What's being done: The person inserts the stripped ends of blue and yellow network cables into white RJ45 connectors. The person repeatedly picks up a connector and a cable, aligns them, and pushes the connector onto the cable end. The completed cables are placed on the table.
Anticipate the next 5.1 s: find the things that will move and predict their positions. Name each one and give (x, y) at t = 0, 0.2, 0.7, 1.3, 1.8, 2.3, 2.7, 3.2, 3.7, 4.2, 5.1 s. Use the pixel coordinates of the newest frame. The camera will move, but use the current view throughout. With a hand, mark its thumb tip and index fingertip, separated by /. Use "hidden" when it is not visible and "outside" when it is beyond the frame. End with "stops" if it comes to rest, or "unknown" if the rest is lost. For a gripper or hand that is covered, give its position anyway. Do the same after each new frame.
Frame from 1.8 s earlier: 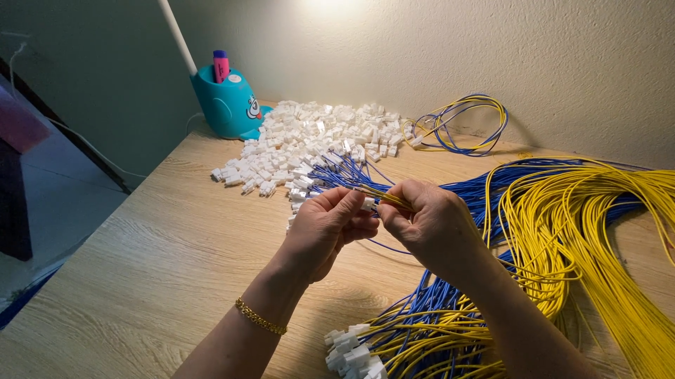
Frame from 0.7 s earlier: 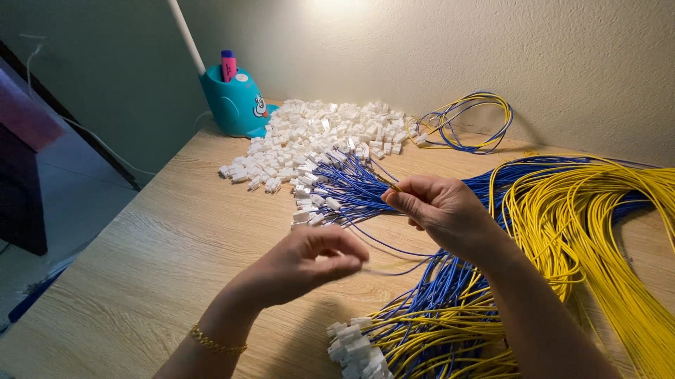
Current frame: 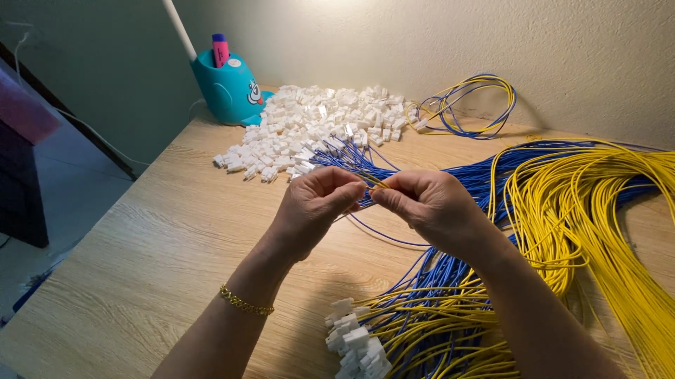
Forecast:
white connector on blue wire: hidden hidden hidden hidden (355, 196) (357, 197) (361, 199) (361, 209) (342, 305) stops
small bunch of yellow wires: (378, 184) (393, 164) (400, 160) (400, 163) (397, 181) (388, 189) (383, 189) (379, 192) (411, 140) (403, 148) (376, 185)
left hand: (364, 186)/(365, 182) (350, 174)/(353, 163) (332, 194)/(339, 196) (338, 190)/(337, 192) (345, 187)/(361, 185) (347, 186)/(365, 189) (351, 187)/(366, 190) (354, 195)/(368, 200) (303, 191)/(314, 184) (326, 161)/(335, 159) (329, 209)/(340, 189)
right hand: (377, 195)/(374, 205) (390, 175)/(389, 181) (399, 172)/(395, 175) (397, 176)/(391, 176) (387, 193)/(387, 189) (385, 200)/(383, 195) (381, 197)/(379, 194) (381, 200)/(378, 208) (424, 151)/(420, 155) (416, 161)/(418, 167) (380, 194)/(379, 196)

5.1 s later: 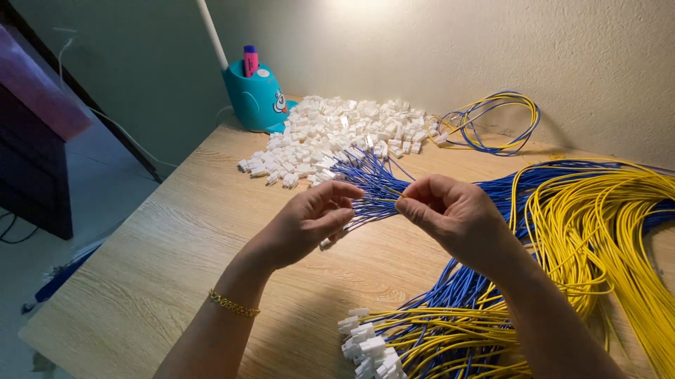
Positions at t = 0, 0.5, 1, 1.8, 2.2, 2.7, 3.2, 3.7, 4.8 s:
white connector on blue wire: hidden (351, 206) (353, 199) (363, 207) (366, 208) (369, 210) (374, 214) stops
left hand: (351, 218)/(362, 199) (351, 210)/(361, 189) (349, 199)/(359, 183) (352, 205)/(358, 196) (353, 206)/(361, 195) (358, 209)/(366, 197) (364, 216)/(370, 204) stops
right hand: (402, 206)/(400, 207) (404, 210)/(401, 214) (408, 208)/(407, 205) (405, 214)/(404, 214) (405, 214)/(400, 213) (404, 213)/(401, 215) (396, 218)/(393, 223) stops

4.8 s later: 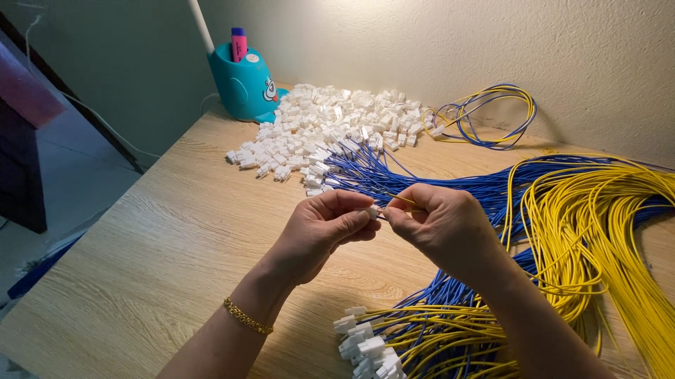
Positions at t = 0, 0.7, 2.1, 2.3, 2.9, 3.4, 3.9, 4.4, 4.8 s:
white connector on blue wire: (373, 212) (371, 209) (350, 302) stops
white connector on blue wire: hidden hidden hidden hidden hidden hidden (345, 156) (344, 168) (344, 180)
small bunch of yellow wires: (403, 200) (405, 199) (470, 147) (493, 124) (476, 140) (467, 145) (464, 148) (457, 151) (397, 193)
left hand: (365, 215)/(371, 200) (360, 212)/(368, 197) (347, 292)/(364, 285) (347, 174)/(359, 160) (331, 143)/(346, 138) (335, 145)/(345, 143) (350, 166)/(357, 163) (362, 143)/(363, 144) (383, 190)/(388, 176)
right hand: (392, 212)/(390, 217) (394, 211)/(393, 214) (462, 161)/(443, 163) (507, 135)/(485, 138) (488, 151)/(480, 154) (480, 154)/(477, 162) (476, 156)/(475, 164) (469, 160)/(464, 166) (411, 197)/(404, 206)

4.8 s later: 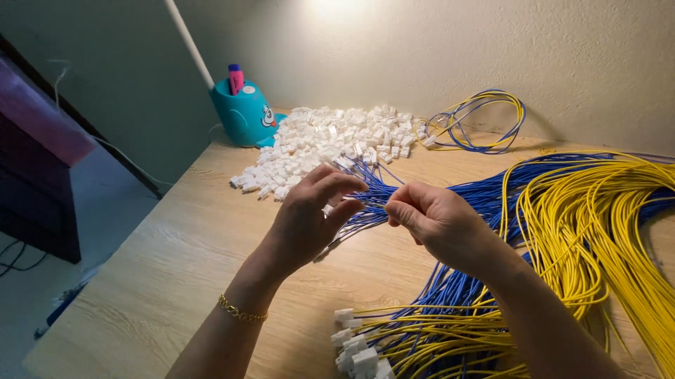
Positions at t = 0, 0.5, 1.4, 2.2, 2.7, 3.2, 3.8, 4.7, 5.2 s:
white connector on blue wire: (335, 196) (332, 214) (349, 222) (355, 226) (329, 265) hidden hidden hidden hidden
small bunch of yellow wires: (381, 205) (373, 221) (370, 222) (367, 228) (356, 279) hidden hidden hidden hidden
bundle of metal-tipped yellow wires: (637, 300) (637, 300) (637, 300) (637, 300) (637, 300) (637, 300) (637, 300) outside outside
left hand: (364, 204)/(367, 190) (319, 208)/(327, 200) (336, 210)/(354, 214) (344, 215)/(355, 217) (322, 259)/(335, 255) (395, 292)/(408, 276) outside outside outside
right hand: (394, 208)/(390, 217) (387, 224)/(385, 232) (384, 224)/(381, 228) (372, 225)/(373, 231) (464, 232)/(461, 224) outside outside outside outside

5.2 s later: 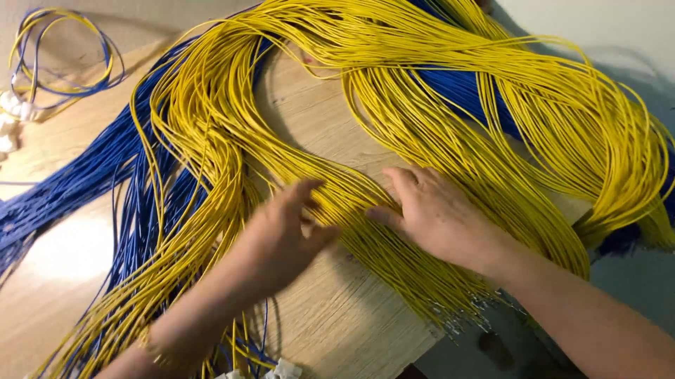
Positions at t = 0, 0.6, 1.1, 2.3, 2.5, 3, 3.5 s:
bundle of metal-tipped yellow wires: (364, 221) (365, 223) (378, 223) (345, 232) (343, 234) (348, 241) (332, 234)
thinner bundle of yellow wires: hidden hidden hidden (401, 198) (396, 196) (381, 214) (418, 146)
left hand: (340, 236)/(326, 182) (407, 280)/(400, 256) (412, 299)/(376, 236) (372, 246)/(383, 247) (373, 248)/(374, 252) (384, 252)/(394, 250) (360, 244)/(378, 260)
right hand: (363, 216)/(384, 178) (371, 243)/(399, 245) (381, 256)/(397, 208) (402, 215)/(412, 238) (398, 214)/(408, 226) (371, 239)/(380, 244) (422, 164)/(430, 174)

